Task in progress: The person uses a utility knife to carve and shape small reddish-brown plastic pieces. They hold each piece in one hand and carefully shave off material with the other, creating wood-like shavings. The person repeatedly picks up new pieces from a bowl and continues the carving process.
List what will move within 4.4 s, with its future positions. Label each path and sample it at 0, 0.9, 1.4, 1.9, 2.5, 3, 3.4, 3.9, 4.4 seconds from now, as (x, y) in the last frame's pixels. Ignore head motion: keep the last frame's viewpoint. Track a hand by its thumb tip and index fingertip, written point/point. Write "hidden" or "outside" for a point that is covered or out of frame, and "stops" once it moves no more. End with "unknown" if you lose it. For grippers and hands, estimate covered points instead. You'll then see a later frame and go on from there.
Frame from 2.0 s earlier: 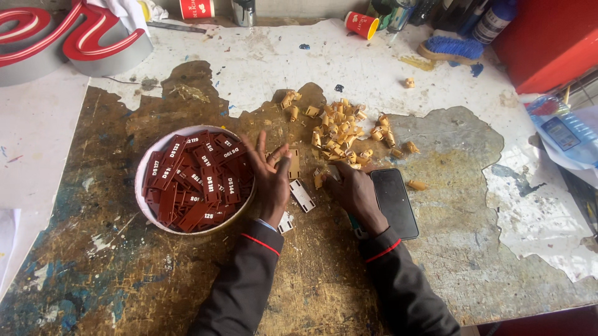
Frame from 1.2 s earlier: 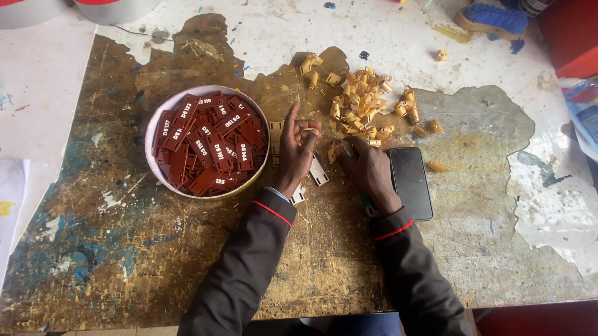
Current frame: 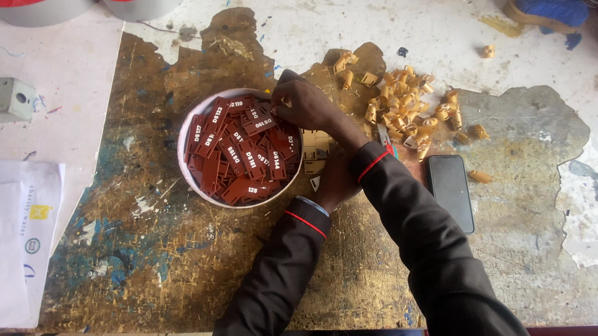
teal utility knife: (387, 143) (387, 143) (387, 143) (398, 141) (382, 181) (399, 177) (338, 219) (389, 192) (395, 204)
red-brown plastic tag with peel-off backing: (354, 182) (354, 182) (354, 182) (354, 182) (340, 153) (329, 127) (293, 124) (350, 148) (367, 157)
red-brown tag marked DS 190: (262, 123) (255, 113) stops
white slotted plastic tag: (316, 183) (316, 183) (316, 183) (316, 183) (316, 183) (316, 183) (331, 186) (411, 212) (411, 212)
left hand: (368, 168)/(368, 160) (367, 167)/(370, 154) (355, 144)/(362, 134) (347, 153)/(353, 130) (345, 169)/(349, 166) (328, 131)/(321, 117) (289, 122)/(283, 110) (351, 138)/(356, 130) (375, 159)/(380, 152)
right hand: (274, 108)/(275, 108) (298, 66)/(298, 92) (375, 128)/(389, 104) (395, 150)/(409, 130) (390, 170)/(390, 146) (405, 165)/(413, 136) (336, 207)/(315, 194) (377, 179)/(379, 159) (397, 162)/(381, 170)

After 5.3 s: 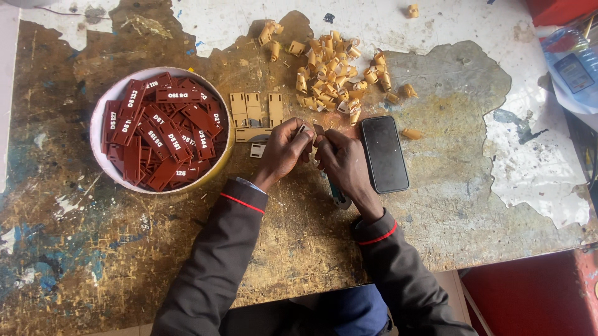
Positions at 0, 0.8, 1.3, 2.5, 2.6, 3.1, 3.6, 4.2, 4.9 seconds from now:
teal utility knife: (334, 185) (333, 188) (335, 188) (339, 189) (339, 190) (340, 190) (345, 194) (338, 157) (331, 154)
red-brown plastic tag with peel-off backing: (302, 132) (301, 132) (301, 133) (301, 128) (301, 129) (298, 133) (296, 137) (307, 137) (304, 144)
left hand: (311, 132)/(315, 136) (313, 131)/(315, 137) (313, 134)/(315, 136) (307, 130)/(313, 133) (307, 130)/(312, 134) (307, 131)/(313, 133) (305, 136)/(310, 122) (307, 130)/(319, 127) (311, 133)/(318, 129)
right hand: (319, 139)/(313, 150) (316, 140)/(312, 154) (314, 142)/(313, 158) (317, 141)/(315, 158) (317, 141)/(315, 157) (312, 143)/(312, 161) (310, 148)/(314, 166) (319, 142)/(324, 135) (317, 148)/(322, 148)

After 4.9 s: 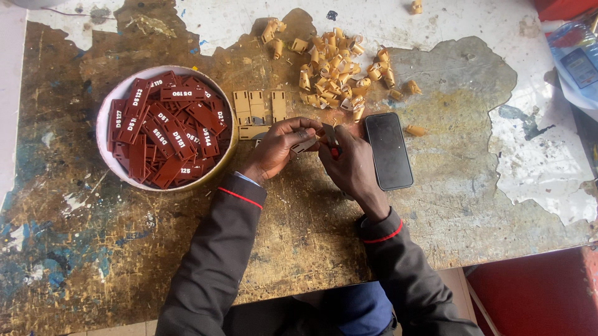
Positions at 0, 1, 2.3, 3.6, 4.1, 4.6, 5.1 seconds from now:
teal utility knife: (335, 151) (329, 155) (351, 159) (351, 139) (362, 166) (364, 163) (384, 134)
red-brown plastic tag with peel-off backing: (307, 141) (305, 133) (281, 112) (314, 142) (294, 116) (281, 105) (263, 91)
left hand: (314, 130)/(321, 126) (307, 123)/(314, 118) (278, 101)/(282, 91) (322, 137)/(325, 124) (293, 115)/(296, 97) (280, 104)/(277, 87) (268, 93)/(260, 79)
right hand: (320, 144)/(325, 145) (317, 149)/(326, 150) (328, 142)/(331, 141) (336, 130)/(333, 132) (368, 113)/(367, 117) (372, 112)/(370, 111) (382, 122)/(387, 94)

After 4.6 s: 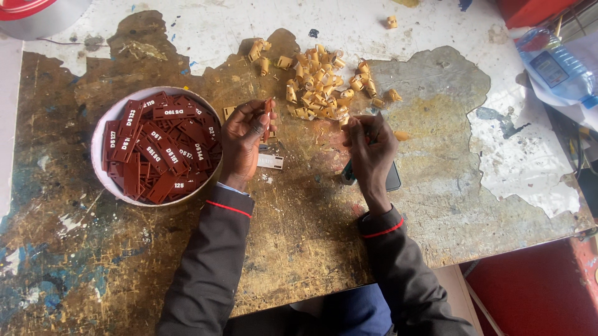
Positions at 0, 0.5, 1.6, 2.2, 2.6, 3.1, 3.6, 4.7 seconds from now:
teal utility knife: (350, 168) (368, 140) (332, 143) (312, 170) (316, 174) (318, 185) (323, 190) (323, 190)
red-brown plastic tag with peel-off backing: (268, 118) (250, 106) (310, 138) (287, 132) (280, 131) (292, 135) (296, 139) (298, 138)
left hand: (267, 117)/(263, 102) (255, 107)/(246, 95) (298, 135)/(306, 122) (289, 133)/(290, 119) (282, 135)/(286, 117) (292, 139)/(299, 127) (296, 140)/(303, 131) (297, 140)/(304, 132)
right hand: (354, 120)/(353, 119) (365, 129)/(366, 103) (326, 129)/(329, 115) (301, 138)/(298, 149) (307, 136)/(300, 150) (304, 143)/(299, 158) (305, 148)/(300, 161) (302, 148)/(301, 162)

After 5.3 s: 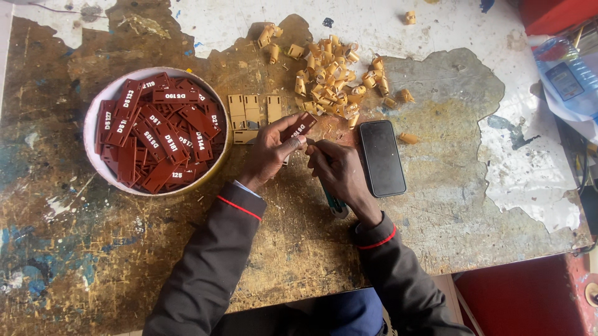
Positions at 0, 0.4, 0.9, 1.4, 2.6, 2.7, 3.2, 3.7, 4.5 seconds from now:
teal utility knife: (332, 191) (331, 186) (332, 190) (334, 173) (326, 157) (327, 157) hidden hidden hidden
red-brown plastic tag with peel-off backing: (300, 129) (282, 121) (277, 130) (288, 118) (312, 134) (312, 135) (311, 133) (309, 135) (304, 133)
left hand: (308, 137)/(309, 113) (295, 130)/(290, 114) (304, 130)/(292, 123) (298, 129)/(299, 114) (306, 138)/(321, 130) (307, 139)/(320, 132) (307, 139)/(319, 128) (308, 142)/(321, 128) (308, 144)/(319, 126)
right hand: (309, 148)/(307, 165) (311, 147)/(310, 163) (309, 150)/(308, 164) (333, 135)/(323, 141) (315, 145)/(319, 157) (314, 145)/(319, 157) (316, 145)/(319, 159) (315, 145)/(316, 158) (315, 150)/(317, 159)

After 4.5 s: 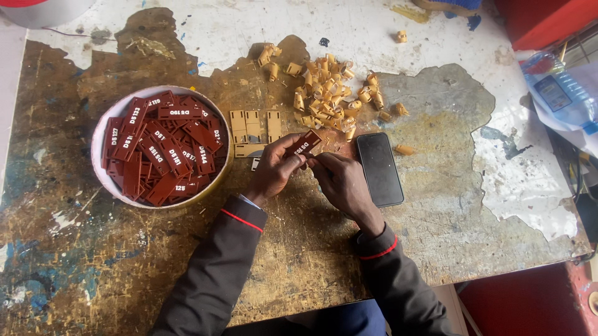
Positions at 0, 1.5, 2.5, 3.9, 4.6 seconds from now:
red-brown plastic tag with peel-off backing: (303, 147) (289, 126) (290, 127) (290, 132) (290, 137)
left hand: (307, 157)/(316, 139) (290, 143)/(294, 120) (292, 140)/(292, 117) (295, 137)/(296, 116) (283, 130)/(295, 136)
right hand: (313, 162)/(315, 171) (309, 163)/(307, 137) (310, 162)/(308, 136) (310, 162)/(310, 136) (305, 167)/(307, 144)

